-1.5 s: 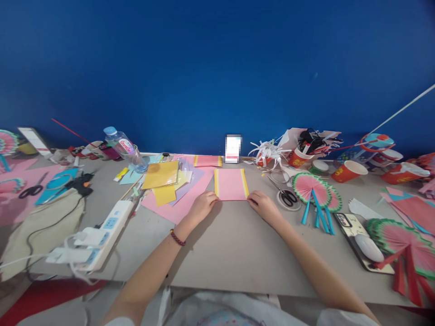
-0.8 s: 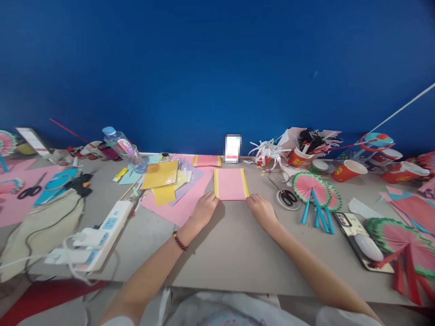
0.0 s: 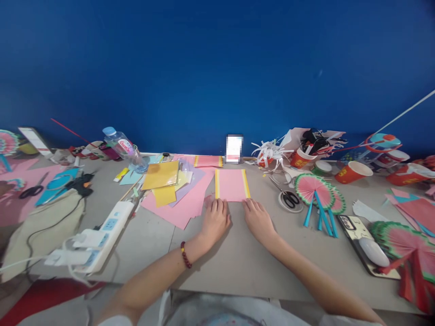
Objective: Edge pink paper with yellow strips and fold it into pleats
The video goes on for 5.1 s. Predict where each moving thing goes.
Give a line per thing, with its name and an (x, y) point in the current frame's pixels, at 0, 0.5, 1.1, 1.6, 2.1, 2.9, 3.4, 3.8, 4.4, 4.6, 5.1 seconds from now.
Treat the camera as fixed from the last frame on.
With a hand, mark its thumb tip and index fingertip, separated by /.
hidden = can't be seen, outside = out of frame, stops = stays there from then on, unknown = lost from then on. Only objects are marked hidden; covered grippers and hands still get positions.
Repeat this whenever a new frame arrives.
pink paper sheet with yellow edge strips: (232, 185) (232, 185) (232, 185) (232, 185) (232, 185) (232, 185) (229, 189) (244, 191) (241, 201) stops
left hand: (227, 215)/(226, 202) (230, 218)/(227, 201) (232, 219)/(230, 201) (228, 218)/(225, 202) (231, 217)/(229, 200) (226, 205)/(223, 205) (240, 206)/(242, 201) (241, 205)/(245, 205) (233, 205)/(235, 203) stops
right hand: (249, 211)/(243, 201) (243, 214)/(240, 201) (242, 215)/(238, 202) (245, 214)/(243, 203) (244, 212)/(235, 201) (250, 201)/(246, 201) (247, 202)/(243, 202) (244, 204)/(244, 205) (234, 201)/(232, 205) (234, 202)/(231, 206) (234, 200)/(233, 203)

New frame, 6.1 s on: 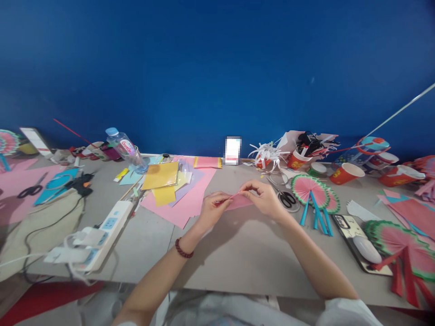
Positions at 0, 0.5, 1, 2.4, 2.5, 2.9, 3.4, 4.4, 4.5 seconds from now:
pink paper sheet with yellow edge strips: (239, 200) (235, 194) (233, 186) (233, 190) (233, 192) (233, 189) (232, 190) (206, 192) (205, 191)
right hand: (241, 191)/(241, 193) (239, 196)/(235, 191) (240, 194)/(241, 198) (238, 197)/(237, 202) (240, 196)/(239, 200) (241, 195)/(239, 199) (237, 197)/(234, 202) (234, 198)/(226, 200) (234, 199)/(226, 201)

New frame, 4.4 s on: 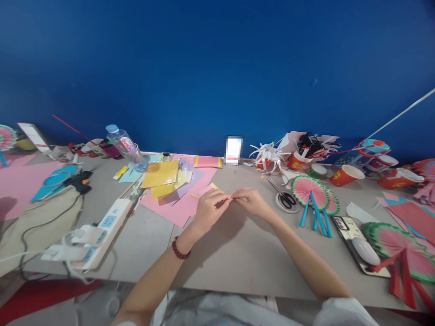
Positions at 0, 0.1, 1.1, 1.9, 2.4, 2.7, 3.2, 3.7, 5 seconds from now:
pink paper sheet with yellow edge strips: (206, 191) (205, 190) (202, 195) (205, 191) (206, 190) (220, 195) (221, 194) (223, 195) (225, 196)
left hand: (230, 199)/(233, 199) (230, 200)/(233, 200) (228, 201)/(226, 208) (229, 199)/(230, 199) (227, 199)/(229, 202) (220, 192)/(223, 195) (225, 196)/(225, 197) (226, 198)/(224, 200) (224, 195)/(229, 197)

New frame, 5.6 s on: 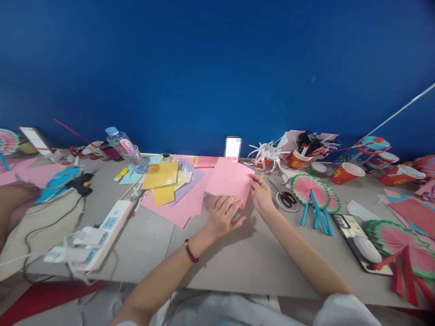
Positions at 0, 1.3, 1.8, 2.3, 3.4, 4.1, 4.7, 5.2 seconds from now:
left hand: (243, 215)/(241, 201) (226, 201)/(233, 197) (228, 204)/(229, 202) (224, 204)/(224, 203) (221, 197)/(221, 198) (220, 197)/(221, 200) (220, 197)/(220, 200) (216, 199)/(219, 202)
right hand: (250, 180)/(250, 177) (250, 202)/(244, 201) (249, 201)/(244, 201) (247, 197)/(246, 200) (246, 196)/(246, 197) (249, 199)/(244, 198) (248, 199)/(245, 199) (249, 200)/(246, 201)

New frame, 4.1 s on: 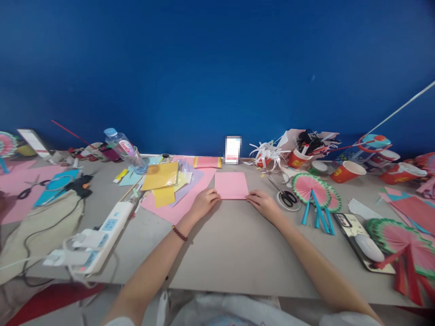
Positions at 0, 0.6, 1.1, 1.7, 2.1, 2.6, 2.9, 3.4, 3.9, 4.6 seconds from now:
left hand: (220, 197)/(221, 200) (220, 198)/(220, 200) (217, 199)/(220, 203) (215, 200)/(217, 206) (216, 200)/(218, 206) (225, 210)/(226, 198) (225, 209)/(227, 201) (232, 216)/(230, 199) (232, 217)/(232, 199) (227, 214)/(226, 203)
right hand: (249, 199)/(245, 198) (248, 199)/(246, 199) (250, 200)/(246, 201) (251, 201)/(248, 202) (251, 201)/(247, 202) (252, 208)/(245, 202) (250, 206)/(244, 198) (240, 213)/(237, 200) (241, 212)/(236, 199) (246, 209)/(242, 201)

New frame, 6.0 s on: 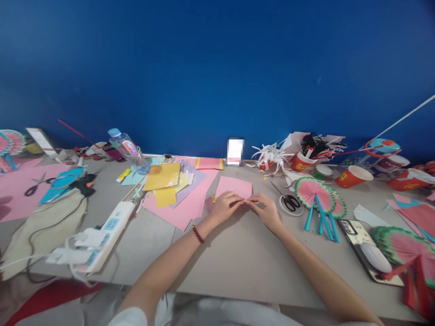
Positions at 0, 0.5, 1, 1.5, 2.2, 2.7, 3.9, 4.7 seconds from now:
pink paper sheet with yellow edge strips: (232, 189) (247, 186) (260, 180) (262, 179) (251, 175) (248, 181) (243, 184) (241, 185)
left hand: (243, 201)/(245, 202) (244, 200)/(248, 201) (242, 194)/(247, 193) (243, 194)/(249, 192) (243, 193)/(247, 192) (245, 193)/(247, 193) (240, 191)/(242, 194) (238, 193)/(240, 197)
right hand: (248, 202)/(247, 202) (250, 202)/(249, 202) (250, 193)/(247, 193) (253, 192)/(249, 192) (252, 191)/(248, 194) (251, 189)/(249, 190) (251, 190)/(249, 189) (246, 191)/(245, 193)

